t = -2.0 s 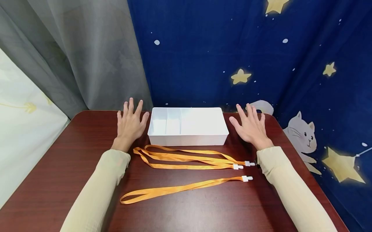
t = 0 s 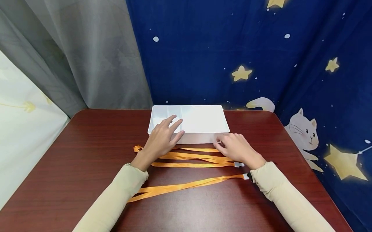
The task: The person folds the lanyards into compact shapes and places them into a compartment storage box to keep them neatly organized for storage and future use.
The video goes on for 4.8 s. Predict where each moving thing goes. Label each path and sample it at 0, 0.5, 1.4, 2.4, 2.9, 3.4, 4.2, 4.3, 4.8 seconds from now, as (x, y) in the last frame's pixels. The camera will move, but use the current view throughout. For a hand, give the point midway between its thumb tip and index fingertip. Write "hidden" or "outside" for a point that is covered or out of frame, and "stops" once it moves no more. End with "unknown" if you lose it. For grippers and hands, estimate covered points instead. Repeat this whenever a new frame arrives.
orange lanyard with white clip: (195, 154) (195, 154) (195, 154) (195, 154) (197, 152) (196, 150) (196, 146) (198, 145) (198, 141)
left hand: (180, 126) (186, 132) (193, 145) (190, 150) (189, 153) (188, 154) (192, 152) (193, 150) (194, 145)
right hand: (215, 146) (212, 153) (208, 156) (204, 156) (203, 155) (202, 151) (200, 146) (199, 145) (199, 140)

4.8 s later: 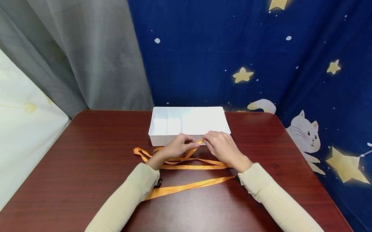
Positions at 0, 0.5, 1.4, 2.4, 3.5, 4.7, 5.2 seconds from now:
orange lanyard with white clip: (199, 142) (201, 138) (195, 136) (196, 133) (194, 137) (194, 135) (195, 133)
left hand: (195, 147) (195, 142) (197, 127) (196, 119) (198, 118) (198, 114) (192, 107)
right hand: (200, 141) (200, 140) (198, 136) (194, 135) (188, 143) (186, 140) (191, 140)

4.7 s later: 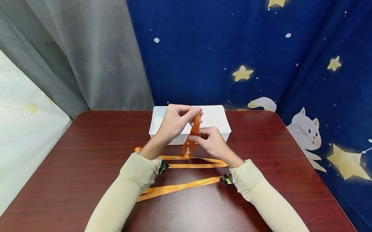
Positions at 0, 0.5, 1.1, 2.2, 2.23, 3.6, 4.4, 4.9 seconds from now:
orange lanyard with white clip: (194, 134) (195, 132) (200, 129) (207, 128) (207, 128) (211, 122) (212, 120) (212, 119)
left hand: (197, 113) (191, 106) (189, 108) (197, 122) (198, 123) (211, 133) (209, 133) (207, 134)
right hand: (187, 139) (191, 139) (195, 134) (206, 118) (206, 117) (208, 109) (211, 107) (214, 106)

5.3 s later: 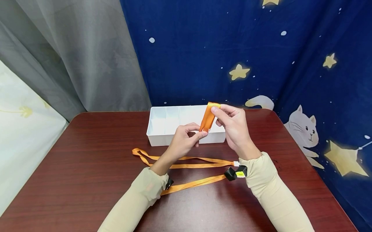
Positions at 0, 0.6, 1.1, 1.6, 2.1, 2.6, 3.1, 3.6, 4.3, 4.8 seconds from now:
orange lanyard with white clip: (209, 117) (206, 112) (208, 110) (207, 111) (205, 116) (204, 117) (202, 118) (199, 120) (198, 127) (197, 128)
left hand: (204, 133) (201, 132) (201, 130) (199, 128) (198, 126) (197, 124) (197, 126) (198, 125) (197, 131) (195, 133)
right hand: (209, 108) (209, 108) (215, 105) (208, 114) (203, 125) (200, 130) (198, 134) (197, 135) (194, 147) (198, 142)

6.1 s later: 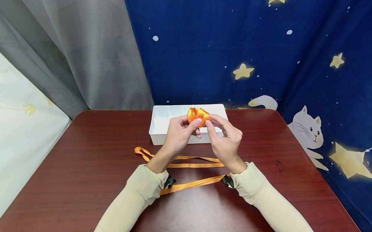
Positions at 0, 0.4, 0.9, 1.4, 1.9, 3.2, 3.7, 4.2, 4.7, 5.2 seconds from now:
orange lanyard with white clip: (198, 117) (198, 116) (198, 116) (199, 122) (202, 129) (209, 123) (219, 117) (216, 118) (209, 119) (206, 122)
left hand: (199, 120) (198, 119) (197, 120) (198, 129) (198, 137) (202, 124) (194, 126) (183, 131) stops
right hand: (204, 119) (205, 120) (201, 116) (196, 120) (196, 127) (203, 119) (216, 114) (213, 115) (205, 117) (203, 119)

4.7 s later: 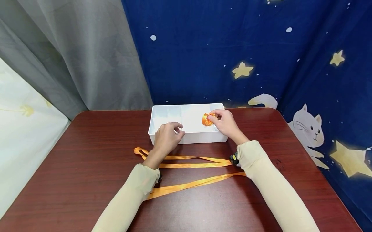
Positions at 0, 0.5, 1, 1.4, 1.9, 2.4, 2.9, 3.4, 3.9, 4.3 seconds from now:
left hand: (180, 130) (179, 131) (181, 131) (181, 131) (181, 132) (180, 131) (186, 143) (183, 156) (183, 159) (181, 160)
right hand: (205, 117) (202, 118) (200, 121) (198, 119) (199, 119) (201, 118) (195, 141) (192, 156) (191, 162) (191, 164)

